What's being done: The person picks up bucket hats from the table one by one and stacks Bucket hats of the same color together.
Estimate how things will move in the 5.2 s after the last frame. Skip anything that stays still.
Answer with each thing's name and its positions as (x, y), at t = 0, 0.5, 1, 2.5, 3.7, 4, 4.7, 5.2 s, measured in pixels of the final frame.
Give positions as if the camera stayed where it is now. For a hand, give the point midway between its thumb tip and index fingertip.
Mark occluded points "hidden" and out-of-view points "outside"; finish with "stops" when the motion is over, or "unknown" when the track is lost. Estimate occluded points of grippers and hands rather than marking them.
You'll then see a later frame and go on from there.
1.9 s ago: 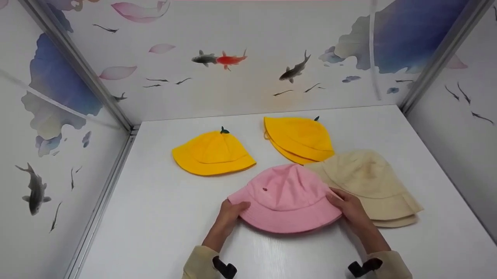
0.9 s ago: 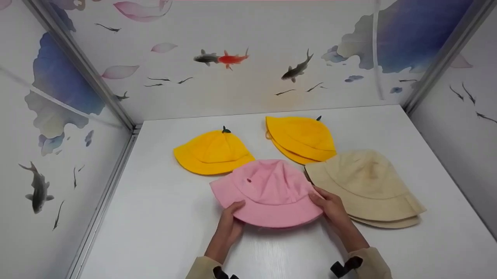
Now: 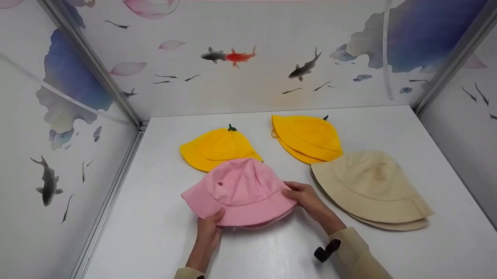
pink bucket hat stack: (241, 193) (222, 195) (211, 193) (203, 182) (195, 177) (195, 177) (192, 174) (192, 174)
yellow bucket hat with green sprout: (221, 148) (221, 148) (221, 148) (235, 140) (264, 144) (266, 144) (266, 150) (262, 164)
left hand: (224, 204) (206, 207) (196, 205) (184, 194) (171, 185) (168, 185) (217, 171) (234, 170)
right hand: (285, 187) (265, 182) (256, 170) (264, 149) (285, 146) (291, 146) (298, 151) (298, 161)

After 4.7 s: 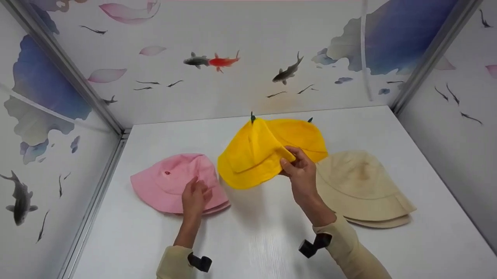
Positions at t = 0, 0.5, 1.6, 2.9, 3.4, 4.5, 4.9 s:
yellow bucket hat with green sprout: (252, 155) (249, 170) (247, 191) (247, 197) stops
left hand: (204, 178) (221, 176) (211, 192) (214, 199) stops
right hand: (284, 154) (284, 164) (298, 188) (300, 188) (304, 176) (316, 145) (323, 148)

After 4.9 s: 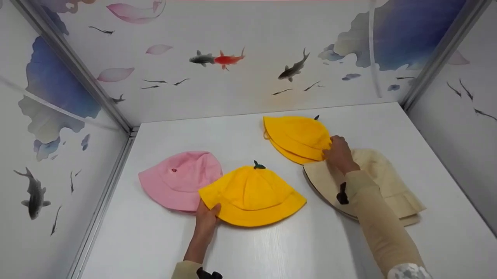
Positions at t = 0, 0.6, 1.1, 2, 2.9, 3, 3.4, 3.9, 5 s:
yellow bucket hat with green sprout: (253, 196) (253, 196) (253, 196) (253, 196) (253, 196) (253, 198) (254, 204) (262, 216) (258, 219)
yellow bucket hat with green sprout: (297, 139) (298, 138) (291, 135) (296, 133) (279, 139) (273, 141) (253, 157) (243, 178) (249, 188)
left hand: (220, 198) (219, 198) (220, 198) (221, 199) (219, 193) (217, 191) (212, 188) (208, 187) (216, 195)
right hand: (329, 146) (328, 156) (325, 144) (325, 134) (306, 132) (299, 134) (283, 147) (276, 168) (294, 190)

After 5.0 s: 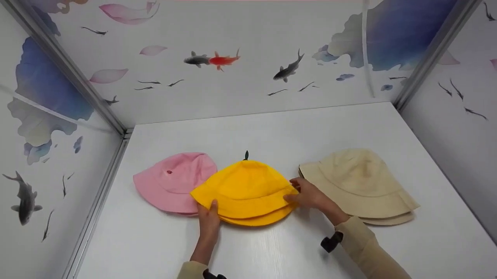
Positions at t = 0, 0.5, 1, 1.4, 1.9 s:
yellow bucket hat with green sprout: (255, 220) (256, 222) (262, 189) (262, 179) (261, 177)
yellow bucket hat with green sprout: (245, 189) (249, 192) (257, 161) (257, 154) (256, 153)
left hand: (212, 196) (215, 195) (223, 168) (225, 163) (227, 164)
right hand: (290, 190) (293, 197) (304, 163) (302, 151) (301, 148)

